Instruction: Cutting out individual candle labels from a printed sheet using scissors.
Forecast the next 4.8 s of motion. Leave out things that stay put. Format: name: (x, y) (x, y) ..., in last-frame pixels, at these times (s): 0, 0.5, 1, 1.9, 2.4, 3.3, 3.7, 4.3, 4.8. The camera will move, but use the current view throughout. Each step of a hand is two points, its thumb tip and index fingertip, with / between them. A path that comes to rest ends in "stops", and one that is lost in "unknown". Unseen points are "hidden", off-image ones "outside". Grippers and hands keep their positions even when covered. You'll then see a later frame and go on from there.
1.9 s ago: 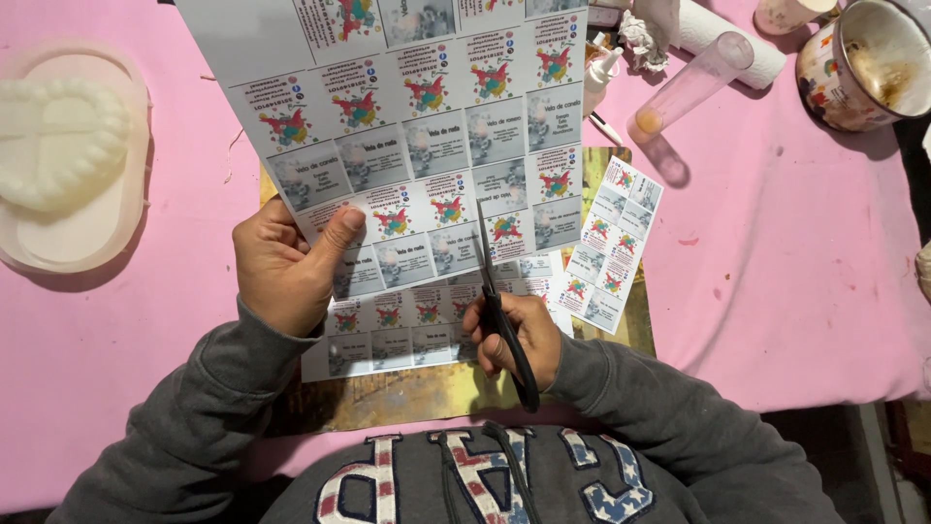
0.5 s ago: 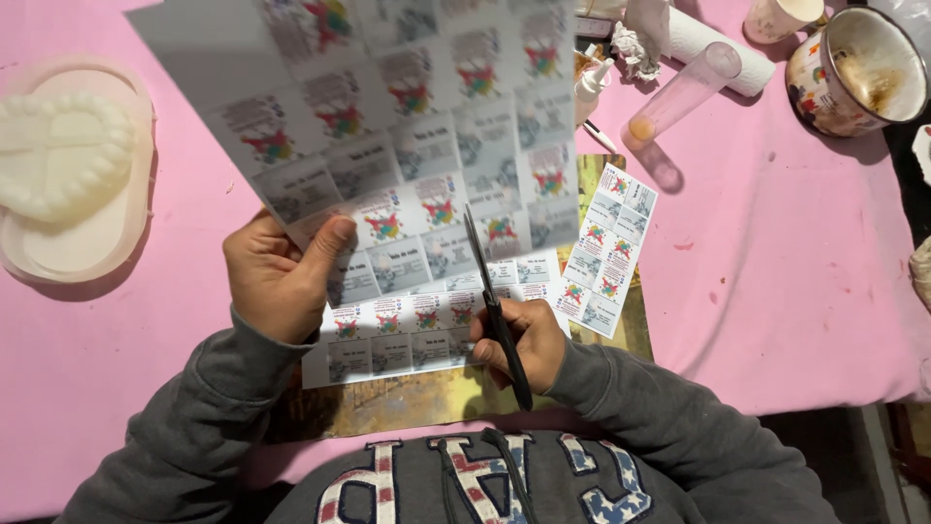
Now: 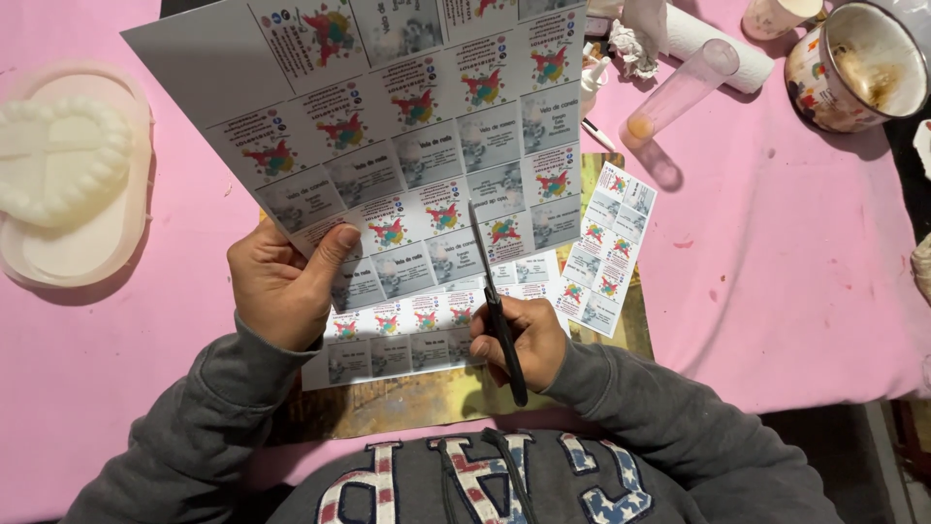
printed candle label sheet: (396, 131) (411, 144) (424, 154) (440, 164) (447, 168) (446, 168) (445, 165) stops
black-handled scissors: (495, 303) (498, 302) (502, 304) (509, 307) (513, 307) (516, 306) (515, 298) (512, 288) (495, 290)
left hand: (347, 234)/(345, 223) (357, 241)/(357, 230) (368, 251)/(370, 233) (381, 261)/(384, 249) (383, 264)/(386, 254) (388, 270)/(392, 258) (384, 269)/(388, 258) (375, 260)/(377, 245) (373, 259)/(375, 243)
right hand: (472, 346)/(479, 335) (476, 345)/(478, 334) (476, 336)/(476, 335) (479, 333)/(476, 330) (486, 334)/(474, 326) (486, 326)/(474, 321) (490, 329)/(482, 325) (495, 328)/(485, 329) (473, 327)/(464, 302)

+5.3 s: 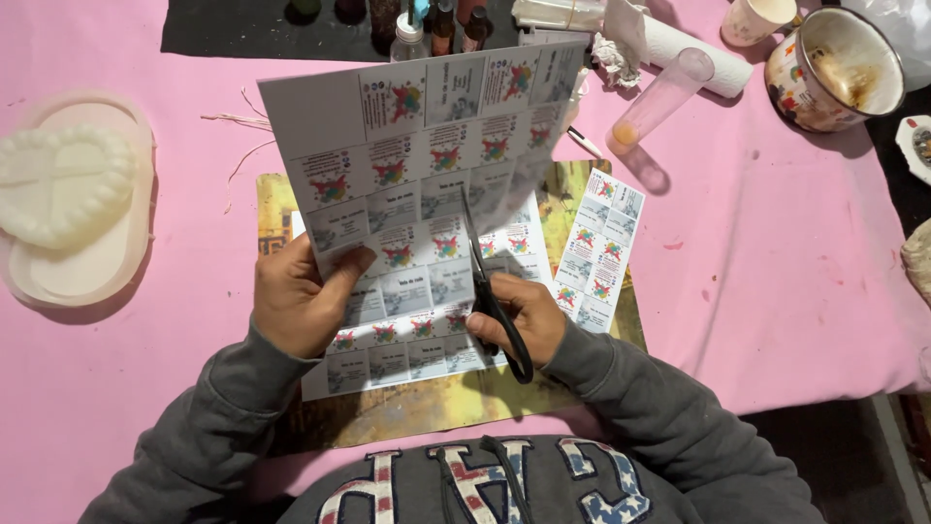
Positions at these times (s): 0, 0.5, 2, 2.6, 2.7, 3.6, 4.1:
printed candle label sheet: (431, 175) (445, 188) (456, 192) (456, 194) (467, 200) (479, 215) (479, 214)
black-handled scissors: (482, 284) (499, 288) (512, 301) (516, 302) (517, 305) stops
left hand: (361, 259)/(364, 240) (380, 266)/(383, 251) (392, 277)/(397, 266) (396, 281)/(403, 266) (401, 285)/(407, 270) (407, 296)/(413, 280) (406, 295)/(413, 280)
right hand: (470, 322)/(465, 309) (471, 329)/(464, 297) (474, 309)/(474, 282) (473, 313)/(474, 278) (473, 316)/(476, 274) (482, 317)/(484, 283) (479, 318)/(482, 281)

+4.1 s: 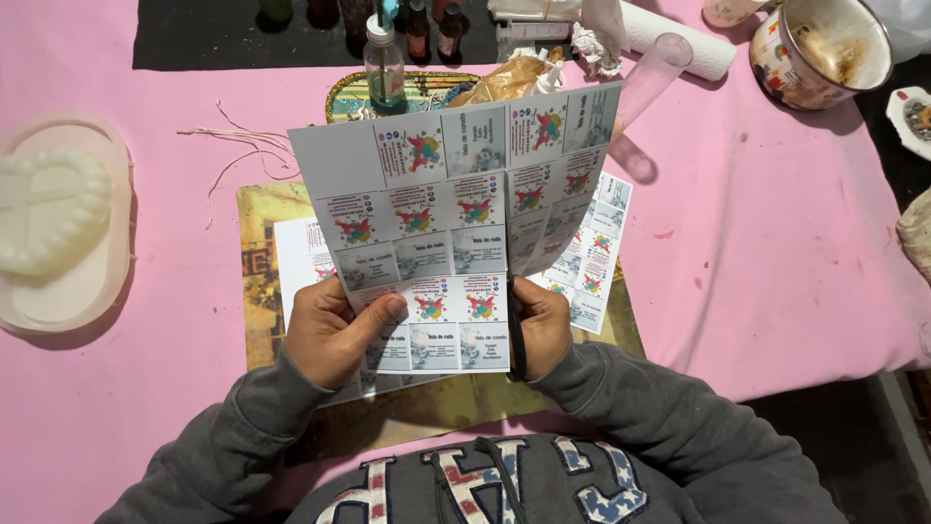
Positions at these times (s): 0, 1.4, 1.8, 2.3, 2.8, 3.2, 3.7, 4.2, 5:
printed candle label sheet: (463, 221) (378, 215) (419, 234) (434, 222) (450, 252) (446, 274) (476, 259) (444, 231) (460, 143)
black-handled scissors: (514, 309) (501, 313) (686, 217) (560, 245) (586, 221) (562, 198) (550, 259) (632, 256) (473, 322)
left hand: (396, 307)/(402, 291) (332, 247)/(332, 230) (345, 256)/(352, 234) (396, 257)/(394, 237) (420, 288)/(421, 265) (408, 305)/(413, 286) (381, 299)/(414, 260) (382, 221)/(392, 202) (399, 199)/(393, 174)
right hand: (469, 324)/(471, 287) (501, 348)/(496, 324) (649, 256)/(638, 204) (519, 287)/(516, 260) (523, 264)/(536, 227) (516, 256)/(523, 216) (536, 270)/(513, 228) (594, 321)/(585, 286) (470, 371)/(456, 336)

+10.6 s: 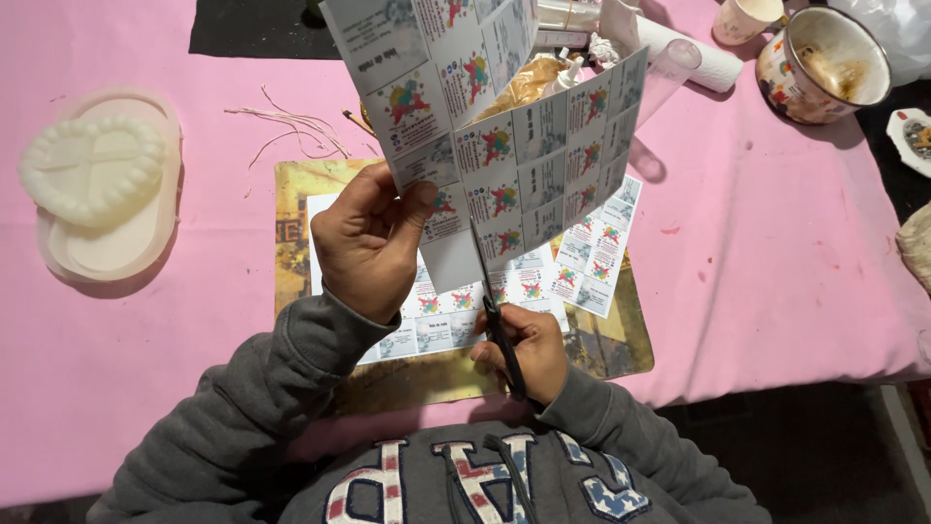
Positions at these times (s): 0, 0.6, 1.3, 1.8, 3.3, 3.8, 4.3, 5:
printed candle label sheet: (493, 134) (501, 148) (509, 154) (516, 158) (533, 179) (543, 187) (541, 187) (480, 214)
black-handled scissors: (492, 311) (495, 308) (497, 309) (501, 306) (512, 312) (515, 311) (517, 311) (493, 324)
left hand: (430, 194)/(429, 170) (439, 207)/(438, 179) (445, 210)/(446, 179) (449, 215)/(451, 187) (468, 236)/(475, 205) (474, 241)/(483, 216) (476, 246)/(484, 215) (451, 205)/(456, 182)
right hand: (473, 353)/(479, 335) (475, 350)/(480, 334) (476, 346)/(482, 329) (476, 342)/(484, 327) (480, 330)/(482, 321) (484, 327)/(487, 319) (486, 328)/(489, 321) (487, 376)/(482, 377)

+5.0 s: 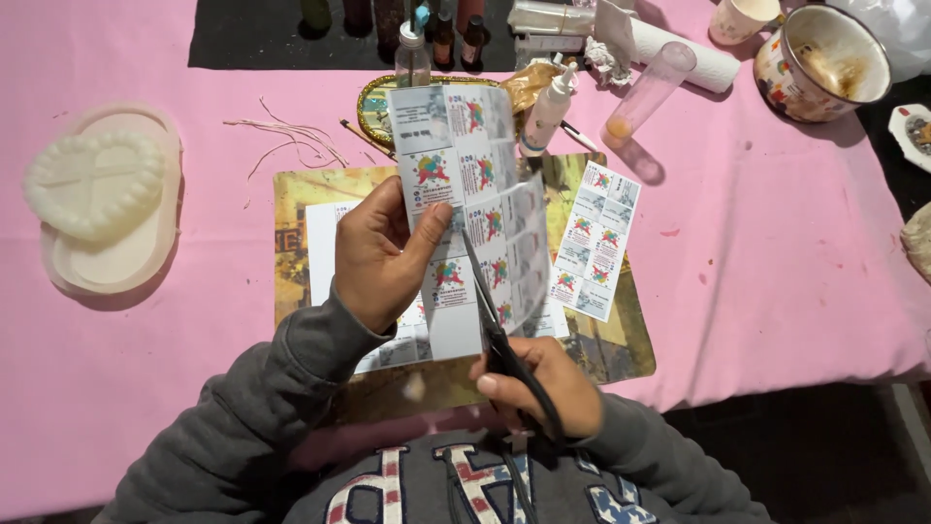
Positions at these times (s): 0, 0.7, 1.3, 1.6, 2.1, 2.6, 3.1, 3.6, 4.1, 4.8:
black-handled scissors: (492, 327) (493, 322) (500, 324) (493, 328) (497, 332) (496, 333) (496, 333) (496, 333) (500, 339) (628, 252)
left hand: (444, 211)/(448, 188) (438, 205)/(439, 191) (444, 216)/(454, 198) (451, 221)/(454, 210) (451, 221)/(457, 206) (454, 225)/(459, 208) (455, 226)/(463, 210) (456, 227)/(461, 216) (457, 229)/(464, 215) (441, 216)/(453, 186)
right hand: (487, 379)/(483, 380) (487, 373)/(474, 364) (476, 359)/(461, 348) (474, 363)/(459, 343) (476, 363)/(461, 343) (476, 364)/(462, 346) (476, 364)/(461, 347) (475, 366)/(459, 349) (468, 360)/(457, 349) (577, 279)/(589, 250)

